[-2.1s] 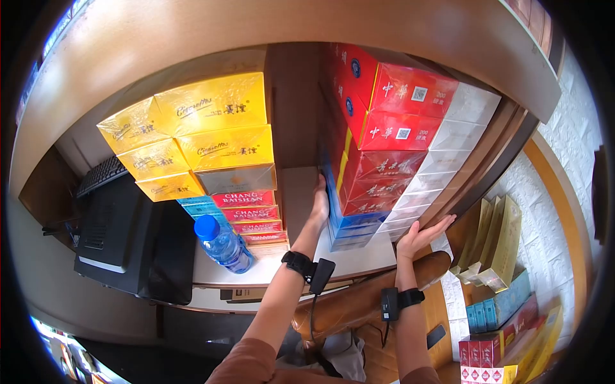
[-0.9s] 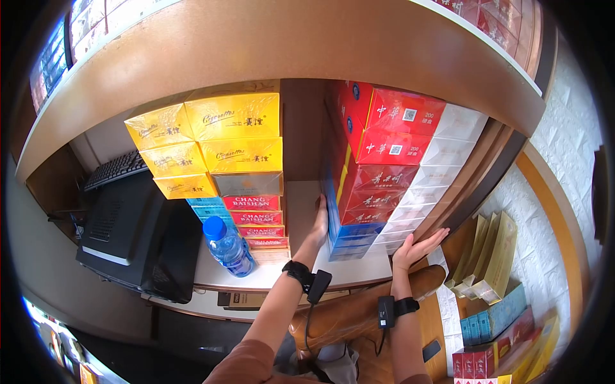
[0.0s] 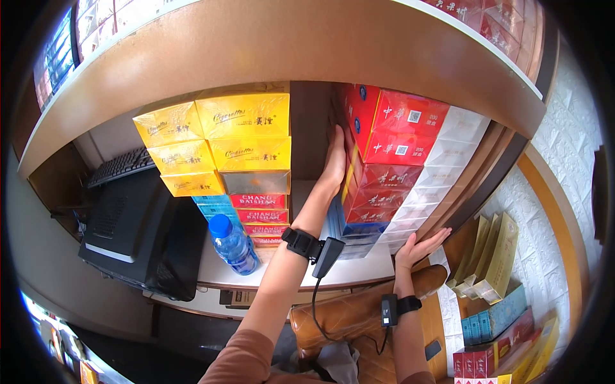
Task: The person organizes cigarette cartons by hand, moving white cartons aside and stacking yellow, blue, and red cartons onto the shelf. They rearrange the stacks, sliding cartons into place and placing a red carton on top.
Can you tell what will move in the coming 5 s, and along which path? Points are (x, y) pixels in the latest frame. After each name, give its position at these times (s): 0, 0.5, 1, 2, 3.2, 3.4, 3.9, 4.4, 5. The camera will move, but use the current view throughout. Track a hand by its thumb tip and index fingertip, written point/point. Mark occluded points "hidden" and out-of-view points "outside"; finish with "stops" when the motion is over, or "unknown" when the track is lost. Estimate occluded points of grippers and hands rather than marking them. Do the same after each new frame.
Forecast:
left hand: (336, 126)/(346, 129) (331, 133)/(349, 138) (328, 114)/(329, 120) (339, 69)/(361, 79) (332, 178)/(326, 164) (336, 285)/(333, 263) (328, 249)/(323, 232) (329, 159)/(336, 162) (319, 171)/(331, 179)

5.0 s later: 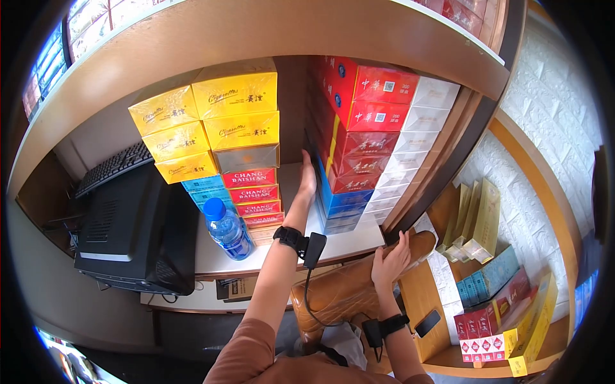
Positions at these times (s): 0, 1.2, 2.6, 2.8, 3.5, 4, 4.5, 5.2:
yellow cigarette carton: (235, 93) (235, 93) (228, 97) (238, 109) (341, 318) (324, 295) (307, 249) (300, 208)
left hand: (301, 150)/(313, 159) (307, 163)/(317, 171) (323, 282)/(315, 281) (322, 282)/(316, 281) (322, 285)/(314, 282) (322, 286)/(312, 285) (320, 283)/(314, 281) (319, 282)/(316, 280)
right hand: (382, 247)/(403, 233) (382, 247)/(402, 230) (238, 123)/(243, 70) (269, 126)/(258, 89) (395, 343)/(416, 342) (362, 313)/(351, 305) (332, 272)/(323, 254) (314, 252)/(305, 238)

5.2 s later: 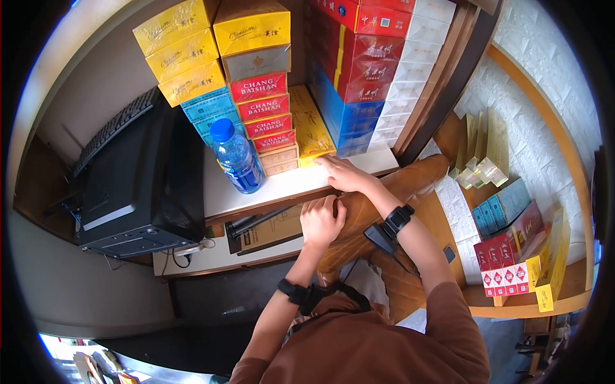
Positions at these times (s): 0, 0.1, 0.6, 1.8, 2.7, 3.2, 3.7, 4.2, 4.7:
yellow cigarette carton: (310, 128) (310, 127) (302, 164) stops
yellow cigarette carton: (252, 26) (252, 26) (252, 26) (371, 59) (354, 183) (320, 141) (314, 128) (301, 112) (301, 112)
right hand: (329, 175)/(317, 161) (328, 176)/(316, 159) (249, 52)/outside (447, 137)/(493, 103) (406, 218)/(408, 199) (345, 184)/(341, 160) (329, 177)/(329, 170) (296, 141)/(293, 121) (192, 47)/(183, 1)

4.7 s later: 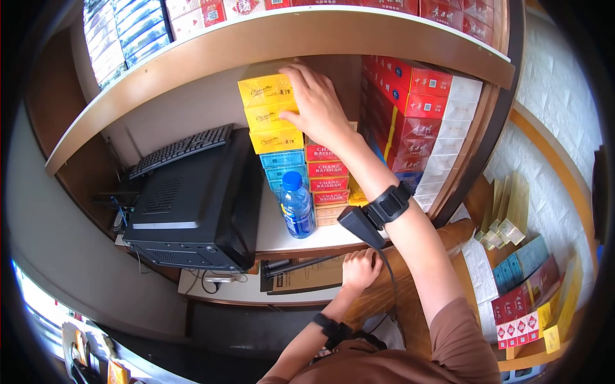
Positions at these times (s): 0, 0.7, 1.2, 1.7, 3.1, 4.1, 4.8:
yellow cigarette carton: (267, 88) (408, 227) (414, 237) (398, 233) (364, 172) (361, 196) (361, 196)
yellow cigarette carton: (270, 116) (270, 116) (270, 116) (270, 116) (270, 116) (288, 138) (410, 227)
right hand: (284, 110)/(284, 71) (487, 264)/(514, 251) (443, 270)/(474, 251) (428, 255)/(443, 236) (364, 211)/(362, 200) (322, 167)/(313, 142) (457, 270)/(482, 256)

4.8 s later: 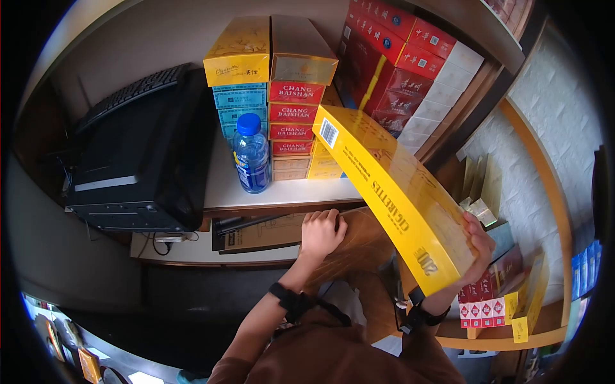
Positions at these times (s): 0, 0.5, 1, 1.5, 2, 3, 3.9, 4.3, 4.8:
yellow cigarette carton: (394, 192) (358, 164) (337, 105) (329, 131) stops
yellow cigarette carton: (238, 53) (238, 53) (238, 53) (238, 53) (237, 69) (386, 170) (345, 85) (340, 93) (340, 93)
left hand: (340, 217)/(336, 217) (341, 218)/(336, 218) (341, 217)/(338, 215) (344, 223)/(336, 218) (332, 231)/(329, 213) (342, 218)/(336, 218) stops
right hand: (445, 249)/(475, 237) (391, 209)/(391, 196) (330, 154)/(353, 117) (250, 79)/(246, 42) (258, 125)/(250, 88) (413, 230)/(419, 219) (335, 151)/(365, 117) (451, 261)/(470, 257) (519, 310)/(534, 335)

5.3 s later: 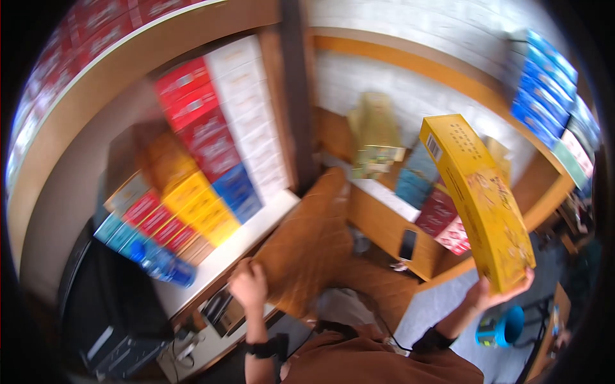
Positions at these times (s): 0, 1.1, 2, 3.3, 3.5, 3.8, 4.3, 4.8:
yellow cigarette carton: (479, 200) (187, 196) (153, 152) stops
yellow cigarette carton: (499, 158) (499, 158) (499, 158) (360, 212) (254, 210) (212, 186) (173, 211) (153, 152)
right hand: (486, 269)/(527, 263) (208, 249)/(227, 208) (348, 231)/(363, 216) (454, 274)/(470, 218) (384, 260)/(394, 192) (296, 249)/(340, 178) (222, 300)/(285, 228) (159, 199)/(163, 160)

